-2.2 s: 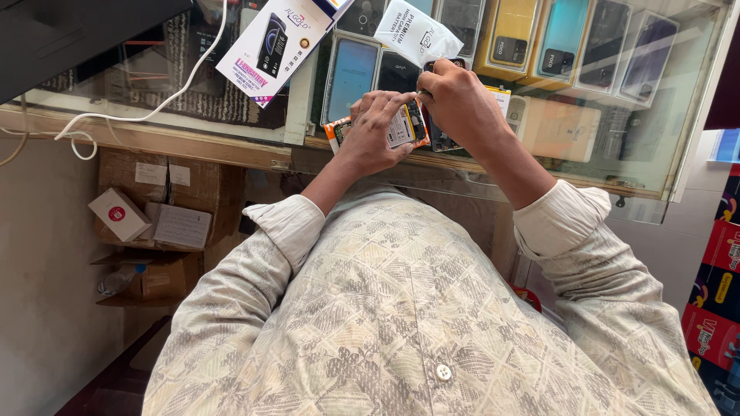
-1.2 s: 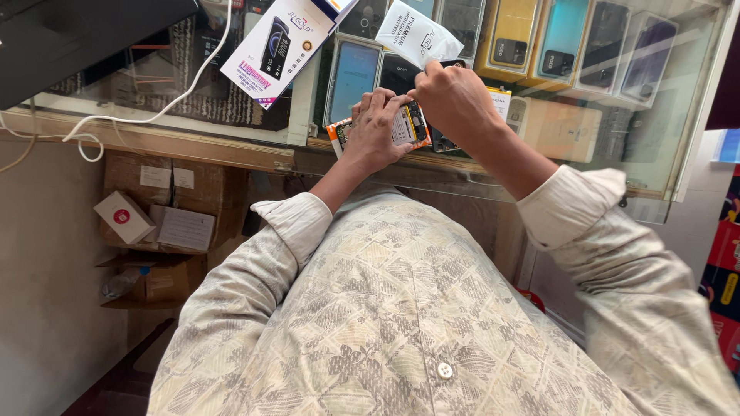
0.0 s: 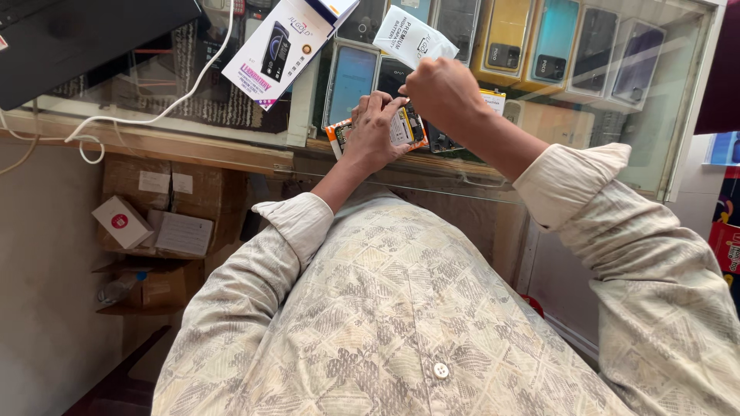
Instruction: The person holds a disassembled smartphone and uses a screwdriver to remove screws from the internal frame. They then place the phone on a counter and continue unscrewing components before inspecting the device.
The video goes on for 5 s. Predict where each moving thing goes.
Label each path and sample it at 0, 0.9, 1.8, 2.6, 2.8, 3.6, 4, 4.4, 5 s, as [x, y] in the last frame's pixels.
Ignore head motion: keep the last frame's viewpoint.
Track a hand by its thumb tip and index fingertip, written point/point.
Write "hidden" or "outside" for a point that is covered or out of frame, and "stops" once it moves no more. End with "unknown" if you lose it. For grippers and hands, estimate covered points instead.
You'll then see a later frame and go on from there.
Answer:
black smartphone with exposed battery and rubber band: [382, 131] [382, 131] [382, 133] [380, 132] [378, 132] [372, 130] [374, 129] [402, 133] [429, 162]
left hand: [409, 148]/[406, 97] [410, 148]/[406, 98] [410, 149]/[406, 98] [409, 147]/[403, 100] [411, 145]/[402, 100] [378, 156]/[367, 110] [381, 151]/[371, 110] [405, 161]/[390, 105] [415, 151]/[417, 143]
right hand: [408, 97]/[422, 91] [410, 92]/[422, 84] [417, 100]/[423, 93] [412, 103]/[419, 90] [408, 98]/[421, 83] [506, 127]/[516, 112] [486, 122]/[503, 109] [425, 128]/[421, 125] [463, 164]/[471, 146]

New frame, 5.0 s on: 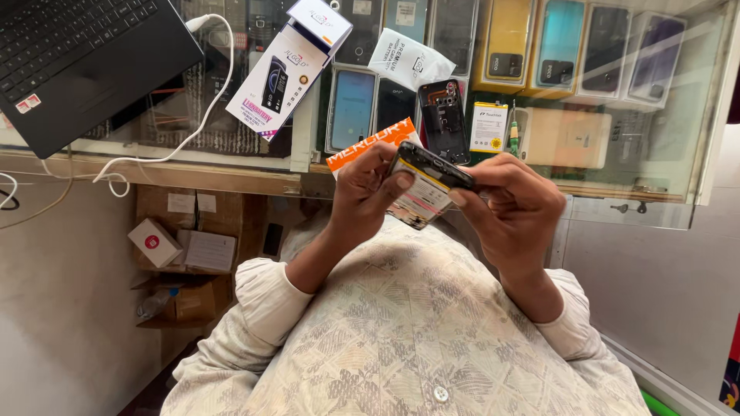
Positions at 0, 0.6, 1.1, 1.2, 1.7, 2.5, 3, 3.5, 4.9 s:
black smartphone with exposed battery and rubber band: [424, 187] [419, 193] [416, 186] [418, 186] [432, 129] [409, 159] [407, 162] [406, 160] [408, 155]
left hand: [410, 176]/[413, 167] [404, 153]/[419, 161] [401, 138]/[423, 144] [401, 139]/[421, 145] [363, 137]/[398, 119] [430, 187]/[409, 135] [433, 192]/[409, 138] [432, 190]/[406, 138] [386, 170]/[390, 134]
right hand: [456, 189]/[464, 171] [464, 169]/[459, 160] [451, 167]/[436, 144] [443, 165]/[427, 151] [437, 162]/[441, 154] [441, 163]/[434, 160] [441, 167]/[435, 166] [443, 164]/[436, 164] [430, 171]/[419, 152]

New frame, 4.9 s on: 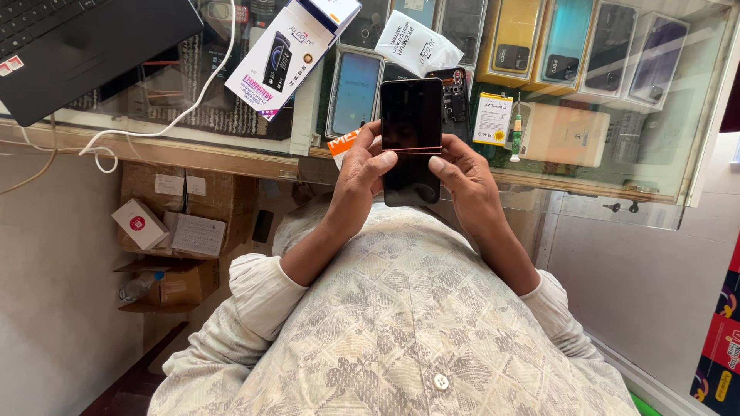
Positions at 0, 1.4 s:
left hand: [390, 156]/[394, 120] [431, 181]/[408, 128]
right hand: [433, 160]/[422, 140] [441, 159]/[434, 157]

